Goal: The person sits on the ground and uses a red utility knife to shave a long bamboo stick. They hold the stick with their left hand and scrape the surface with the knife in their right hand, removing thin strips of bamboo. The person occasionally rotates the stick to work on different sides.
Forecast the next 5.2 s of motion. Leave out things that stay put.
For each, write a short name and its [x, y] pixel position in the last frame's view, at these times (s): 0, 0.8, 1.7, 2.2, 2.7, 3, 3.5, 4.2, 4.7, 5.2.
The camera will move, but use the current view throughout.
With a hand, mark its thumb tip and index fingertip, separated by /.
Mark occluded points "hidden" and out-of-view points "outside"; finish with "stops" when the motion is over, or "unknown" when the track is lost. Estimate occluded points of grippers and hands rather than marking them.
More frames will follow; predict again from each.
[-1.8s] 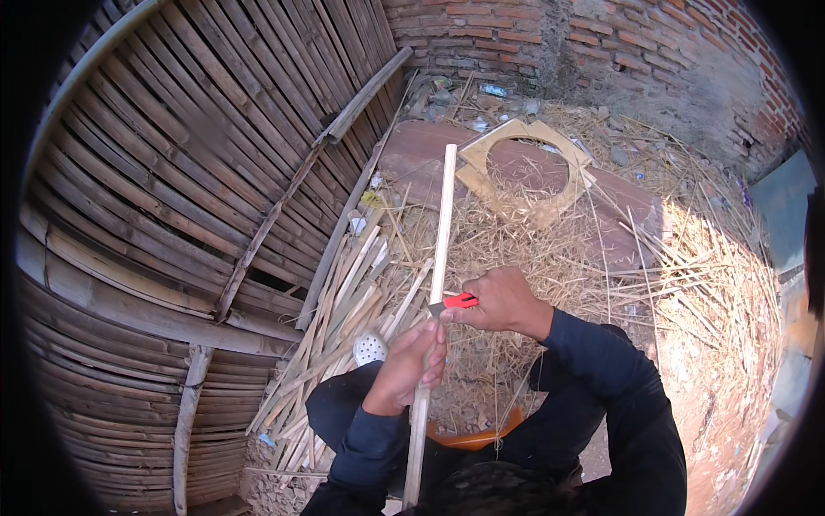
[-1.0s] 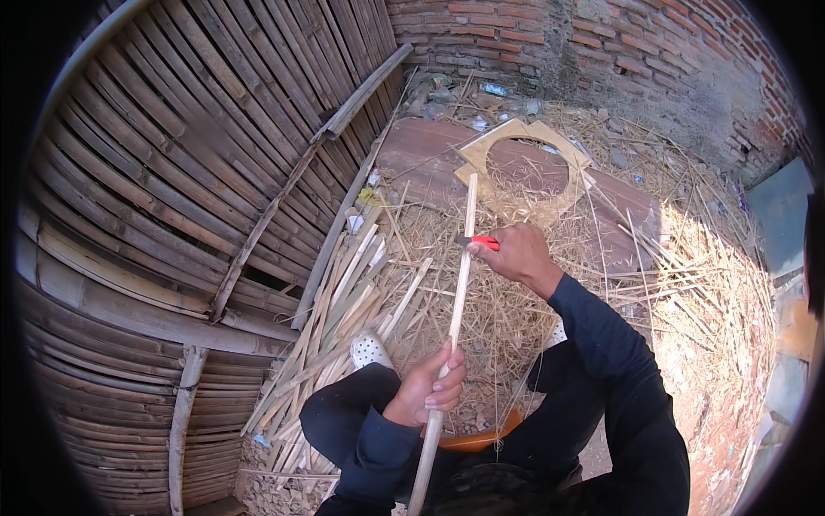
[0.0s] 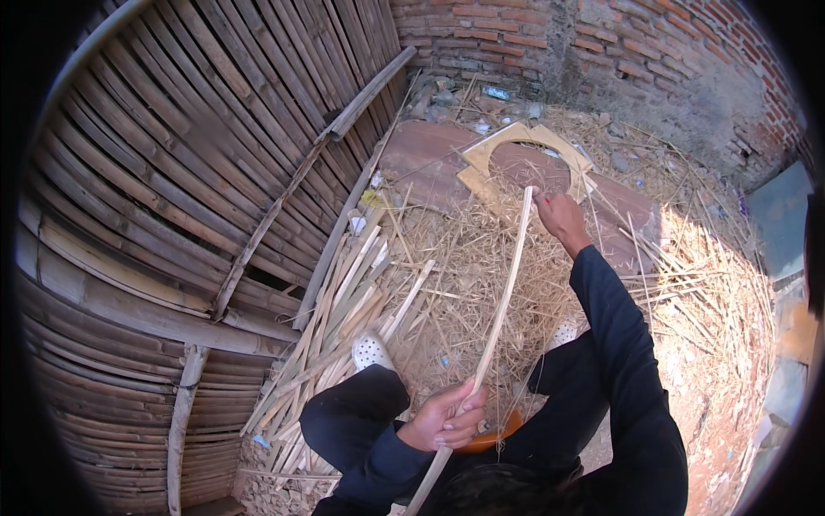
long bamboo stick: [491, 346] [436, 330] [481, 351] [441, 336] [451, 340] [467, 346] [438, 336] [497, 361] [440, 328] [438, 336]
red utility knife: [547, 199] [464, 304] [575, 191] [470, 315] [487, 246] [563, 195] [467, 298] [546, 195] [467, 324] [466, 302]
left hand: [465, 375]/[461, 403] [432, 348]/[440, 364] [476, 380]/[480, 395] [440, 355]/[450, 364] [452, 364]/[458, 374] [461, 379]/[468, 390] [438, 359]/[450, 363] [484, 394]/[483, 406] [436, 359]/[452, 364] [438, 356]/[453, 359]
right hand: [523, 193]/[543, 215] [451, 325]/[485, 295] [556, 181]/[570, 212] [455, 336]/[489, 313] [473, 246]/[499, 244] [541, 188]/[559, 216] [451, 320]/[487, 301] [528, 192]/[548, 213] [456, 336]/[491, 313] [453, 322]/[486, 295]

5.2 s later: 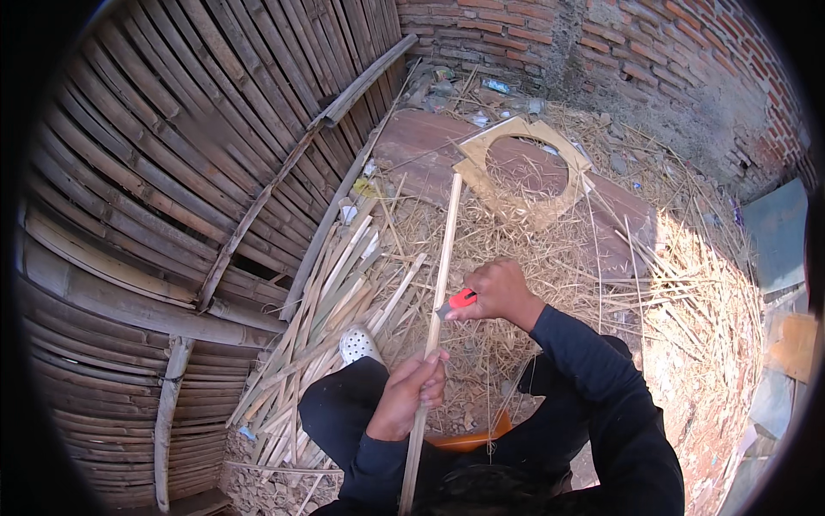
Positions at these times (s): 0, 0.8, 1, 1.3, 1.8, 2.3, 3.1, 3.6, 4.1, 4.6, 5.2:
long bamboo stick: [433, 335] [462, 350] [463, 346] [485, 363] [461, 343] [469, 359] [467, 285] [448, 295] [437, 302] [449, 320] [443, 309]
red utility knife: [463, 299] [516, 205] [516, 205] [578, 205] [518, 222] [527, 202] [494, 260] [475, 261] [467, 270] [491, 219] [532, 180]
left hand: [432, 357]/[447, 360] [463, 368]/[473, 372] [461, 360]/[474, 364] [467, 383]/[481, 390] [459, 371]/[475, 379] [479, 409]/[486, 415] [478, 298]/[482, 278] [460, 313]/[465, 290] [450, 324]/[460, 302] [461, 339]/[466, 312] [444, 326]/[457, 310]
right hand: [448, 320]/[484, 293] [497, 210]/[524, 217] [500, 205]/[528, 217] [564, 189]/[576, 213] [501, 225]/[526, 236] [525, 188]/[544, 205] [478, 275]/[500, 263] [458, 266]/[488, 261] [451, 269]/[478, 267] [473, 221]/[496, 227] [515, 186]/[533, 215]

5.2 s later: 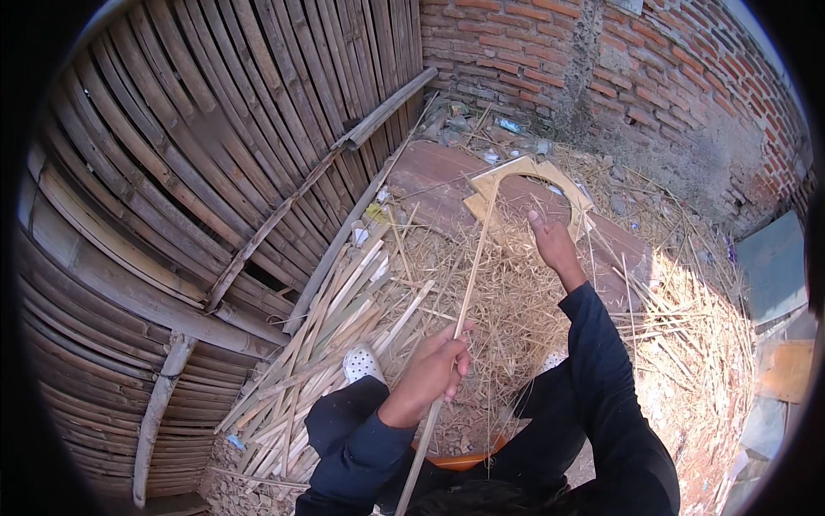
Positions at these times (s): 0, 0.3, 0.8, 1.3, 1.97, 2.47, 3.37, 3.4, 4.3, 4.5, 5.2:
long bamboo stick: [459, 328] [452, 325] [449, 331] [463, 342] [446, 328] [461, 345] [457, 346] [459, 348] [457, 325] [443, 326] [491, 339]
red utility knife: [539, 215] [477, 295] [479, 288] [509, 246] [474, 300] [504, 244] [503, 237] [509, 234] [487, 264] [462, 311] [470, 294]
left hand: [462, 343]/[471, 329] [457, 335]/[463, 319] [463, 340]/[464, 315] [469, 352]/[472, 333] [447, 334]/[461, 325] [464, 363]/[470, 338] [460, 369]/[466, 346] [462, 370]/[468, 347] [458, 347]/[469, 327] [449, 346]/[457, 325] [477, 375]/[489, 355]
right hand: [524, 220]/[538, 248] [462, 294]/[491, 294] [465, 291]/[490, 289] [493, 249]/[514, 259] [460, 304]/[486, 302] [482, 250]/[505, 265] [487, 240]/[509, 251] [492, 236]/[513, 247] [466, 277]/[489, 278] [448, 317]/[474, 309] [536, 202]/[543, 228]

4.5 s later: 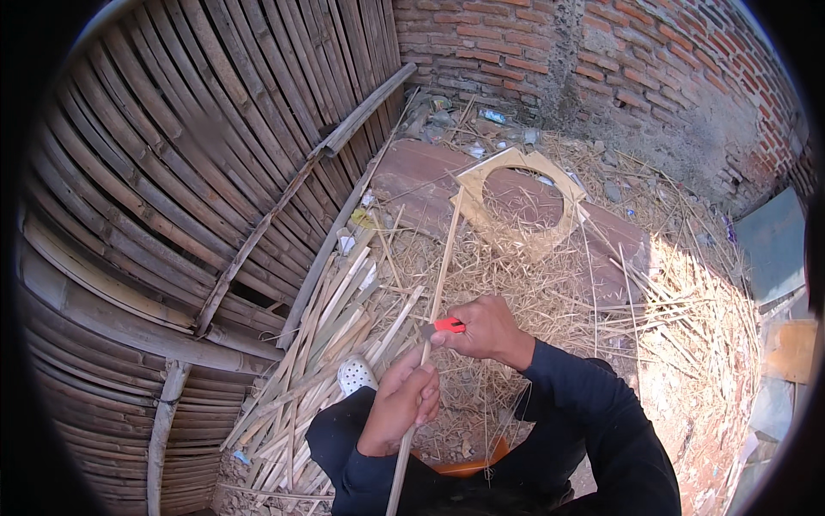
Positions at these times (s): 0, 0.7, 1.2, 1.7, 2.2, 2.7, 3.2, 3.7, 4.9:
long bamboo stick: [427, 346] [478, 357] [429, 351] [437, 352] [492, 374] [432, 359] [437, 362] [432, 367] [423, 359]
red utility knife: [449, 325] [456, 307] [461, 294] [470, 281] [468, 290] [466, 299] [476, 279] [469, 283] [447, 334]
left hand: [432, 368]/[442, 343] [464, 395]/[478, 372] [422, 379]/[443, 356] [436, 382]/[452, 359] [466, 406]/[482, 381] [438, 376]/[435, 345] [442, 389]/[441, 356] [439, 392]/[438, 358] [424, 384]/[437, 358]
right hand: [432, 333]/[463, 321] [525, 201]/[535, 227] [437, 317]/[462, 306] [452, 290]/[477, 282] [538, 202]/[548, 229] [445, 315]/[475, 310] [451, 297]/[478, 295] [447, 296]/[475, 288] [431, 340]/[462, 326]

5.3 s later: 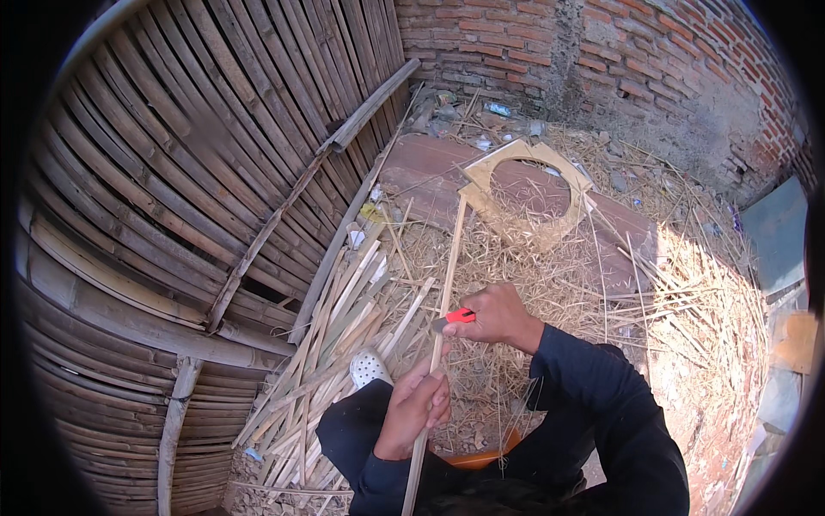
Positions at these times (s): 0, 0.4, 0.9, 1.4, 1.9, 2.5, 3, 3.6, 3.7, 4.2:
long bamboo stick: [437, 348] [448, 348] [461, 353] [437, 347] [448, 345] [507, 358] [445, 292] [397, 263] [433, 258] [484, 249]
red utility knife: [460, 316] [482, 260] [500, 232] [503, 257] [480, 303] [498, 271] [509, 248] [517, 234] [523, 230] [551, 213]
left hand: [441, 374]/[449, 347] [448, 381]/[462, 356] [459, 384]/[472, 361] [433, 370]/[451, 347] [443, 371]/[464, 347] [475, 398]/[497, 378] [448, 309]/[465, 319] [402, 244]/[419, 232] [414, 249]/[435, 236] [457, 315]/[443, 292]
right hand: [444, 328]/[472, 316] [467, 266]/[493, 274] [481, 238]/[506, 244] [485, 261]/[505, 271] [462, 324]/[496, 303] [553, 195]/[561, 228] [490, 247]/[516, 266] [504, 229]/[499, 256] [507, 222]/[500, 246] [535, 203]/[538, 235]

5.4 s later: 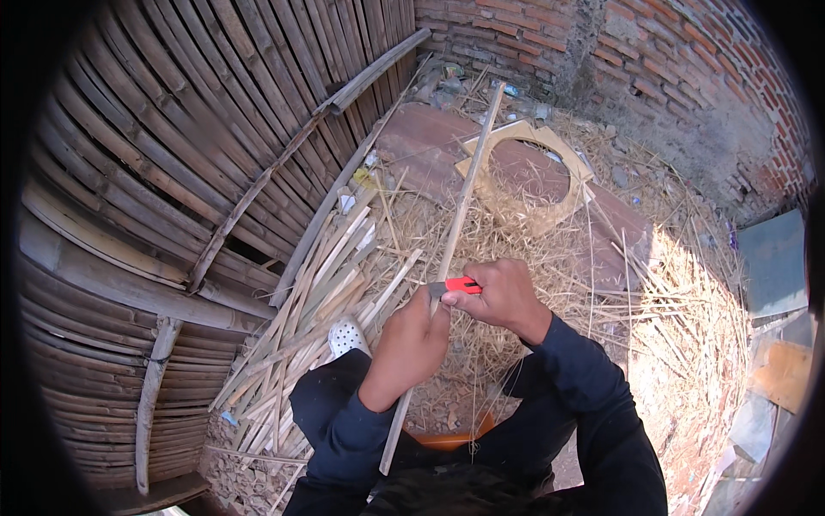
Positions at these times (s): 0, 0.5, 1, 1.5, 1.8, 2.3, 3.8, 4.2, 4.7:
long bamboo stick: [442, 273] [443, 281] [456, 283] [415, 256] [430, 242] [466, 280] [471, 275] [446, 289] [453, 285]
red utility knife: [463, 285] [470, 256] [494, 223] [581, 209] [481, 258] [496, 230] [493, 228] [480, 236] [504, 229]
left hand: [443, 306]/[442, 295] [446, 316]/[445, 309] [457, 313]/[455, 306] [414, 301]/[425, 295] [434, 295]/[443, 287] [460, 325]/[463, 318] [469, 325]/[467, 312] [447, 330]/[445, 320] [452, 315]/[447, 307]
right hand: [441, 300]/[471, 290] [450, 269]/[484, 261] [475, 234]/[505, 224] [566, 195]/[573, 214] [471, 268]/[496, 256] [485, 241]/[514, 229] [488, 235]/[501, 252] [468, 244]/[498, 235] [493, 235]/[513, 236]

